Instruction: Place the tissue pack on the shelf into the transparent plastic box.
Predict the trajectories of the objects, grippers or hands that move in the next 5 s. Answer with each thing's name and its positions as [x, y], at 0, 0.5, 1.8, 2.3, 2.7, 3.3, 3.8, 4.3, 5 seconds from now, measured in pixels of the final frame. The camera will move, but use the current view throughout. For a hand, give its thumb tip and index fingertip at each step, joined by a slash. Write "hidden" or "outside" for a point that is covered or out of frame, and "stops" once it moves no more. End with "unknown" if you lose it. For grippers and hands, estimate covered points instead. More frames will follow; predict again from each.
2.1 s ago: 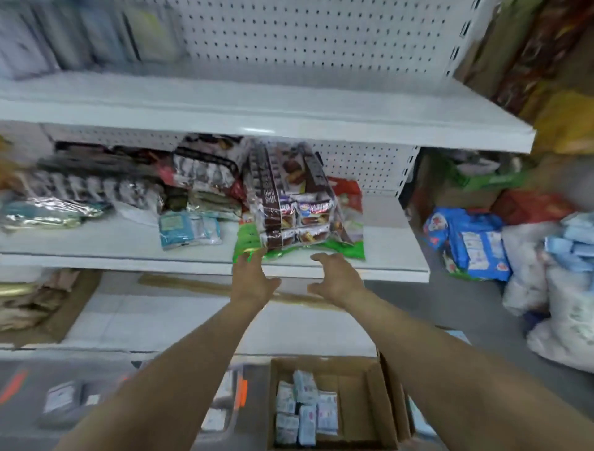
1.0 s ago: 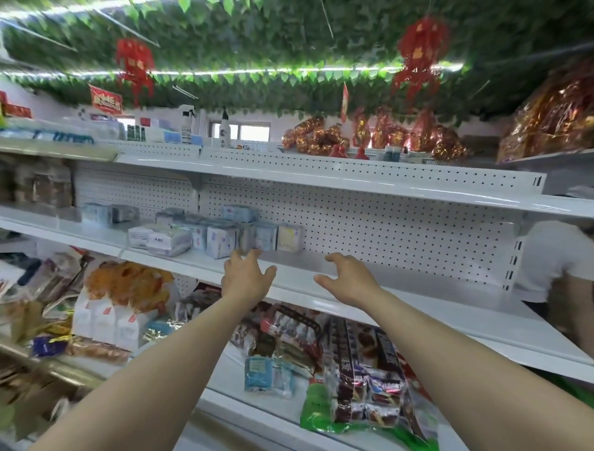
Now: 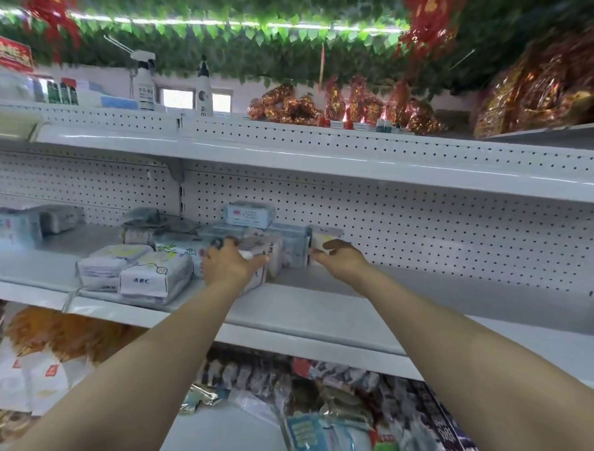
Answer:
white tissue pack with blue stripe: [251, 270] [248, 273] outside outside outside outside outside outside outside
white and yellow tissue pack: [267, 251] [270, 255] outside outside outside outside outside outside outside
left hand: [268, 254]/[236, 243] [258, 257]/[231, 246] outside outside outside outside outside outside outside/[220, 419]
right hand: [309, 250]/[323, 244] [260, 238]/[274, 233] outside outside outside outside outside outside outside/[307, 450]

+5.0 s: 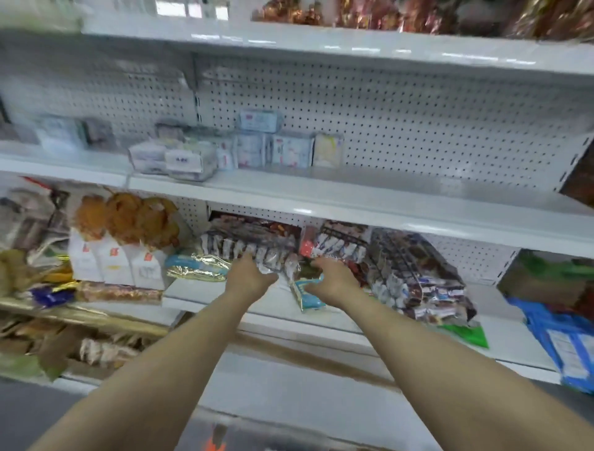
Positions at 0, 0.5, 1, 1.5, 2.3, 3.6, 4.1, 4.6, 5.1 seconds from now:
white and yellow tissue pack: [328, 151] [328, 151] [328, 151] [328, 152] [337, 161] [308, 333] [294, 416] outside outside
light blue tissue pack: [292, 150] [292, 150] [292, 150] [298, 153] [294, 161] [249, 327] [240, 380] [236, 435] outside
left hand: [277, 274]/[249, 254] [272, 182]/[240, 160] [287, 148]/[273, 142] [299, 140]/[288, 136] [288, 160]/[282, 142] [244, 313]/[239, 329] [232, 365]/[232, 384] [232, 423]/[230, 437] outside
right hand: [305, 288]/[309, 270] [317, 195]/[328, 170] [320, 155]/[336, 148] [321, 137]/[335, 132] [327, 149]/[347, 154] [311, 319]/[319, 333] [293, 397]/[299, 415] [278, 449]/outside outside

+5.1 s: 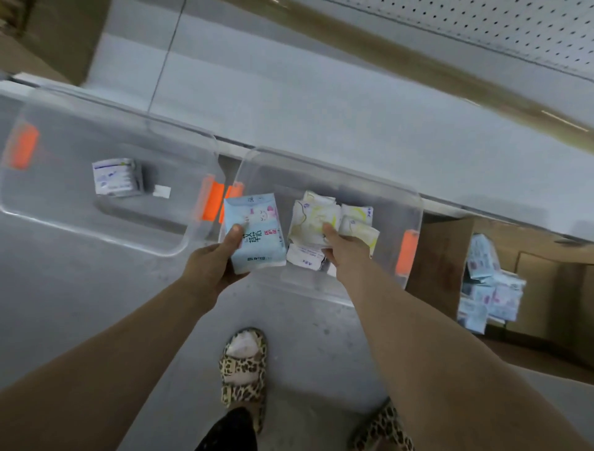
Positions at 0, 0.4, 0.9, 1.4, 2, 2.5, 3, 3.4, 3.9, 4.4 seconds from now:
white and yellow tissue pack: [315, 223] [297, 224] [275, 225] stops
light blue tissue pack: [254, 232] [288, 237] [444, 285] [514, 301] [493, 276] stops
left hand: [242, 227]/[249, 242] [280, 236]/[284, 251] [461, 290]/[436, 298] [533, 307]/[513, 306] [586, 278]/[528, 256] unknown
right hand: [321, 226]/[323, 241] [334, 218]/[322, 233] [485, 307]/[464, 301] [542, 317]/[532, 315] outside/[589, 305] unknown

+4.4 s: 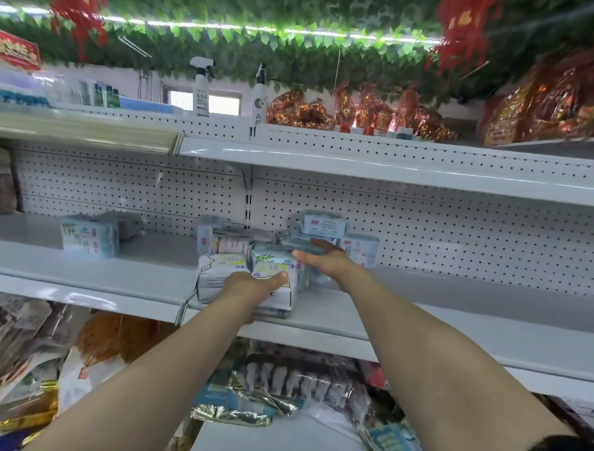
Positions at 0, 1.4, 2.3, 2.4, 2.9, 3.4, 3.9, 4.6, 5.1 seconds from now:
white and yellow ABC tissue pack: [275, 285] [281, 291] [295, 310] [321, 333] outside outside outside outside outside
light blue tissue pack with leaf print: [278, 259] [310, 275] [349, 296] [383, 310] outside outside outside outside outside
left hand: [286, 271]/[256, 283] [291, 284]/[251, 287] [310, 301]/[268, 314] [330, 322]/[301, 335] outside outside outside outside outside
right hand: [289, 250]/[308, 240] [331, 259]/[344, 263] [348, 286]/[360, 283] [379, 300]/[386, 305] outside outside outside outside outside

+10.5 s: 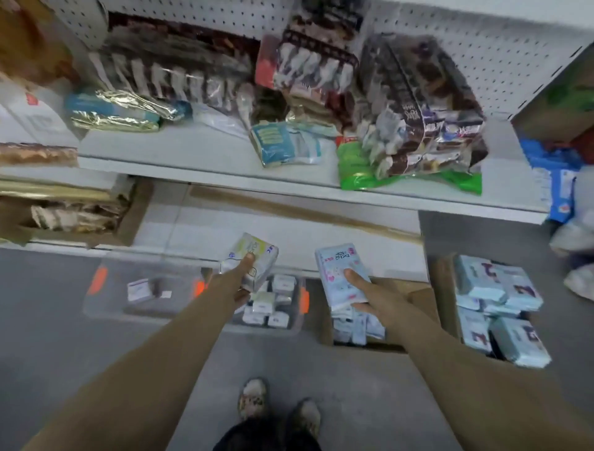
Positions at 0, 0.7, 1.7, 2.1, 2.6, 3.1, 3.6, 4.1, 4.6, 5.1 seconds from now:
white and yellow ABC tissue pack: [250, 260] [277, 305] [285, 305] [288, 303] [287, 305] [287, 305] hidden hidden hidden hidden
light blue tissue pack with pink print: [343, 276] [359, 322] [367, 316] [364, 317] [361, 314] [361, 314] hidden hidden hidden hidden
left hand: [256, 254]/[250, 272] [282, 304]/[276, 315] [288, 304]/[283, 316] [282, 301]/[273, 316] [291, 268]/[275, 262] [269, 171]/[243, 135] outside outside outside outside
right hand: [344, 271]/[346, 278] [355, 322]/[361, 332] [366, 318]/[369, 327] [366, 318]/[373, 324] [352, 282]/[365, 280] [330, 201]/[340, 164] outside outside outside outside

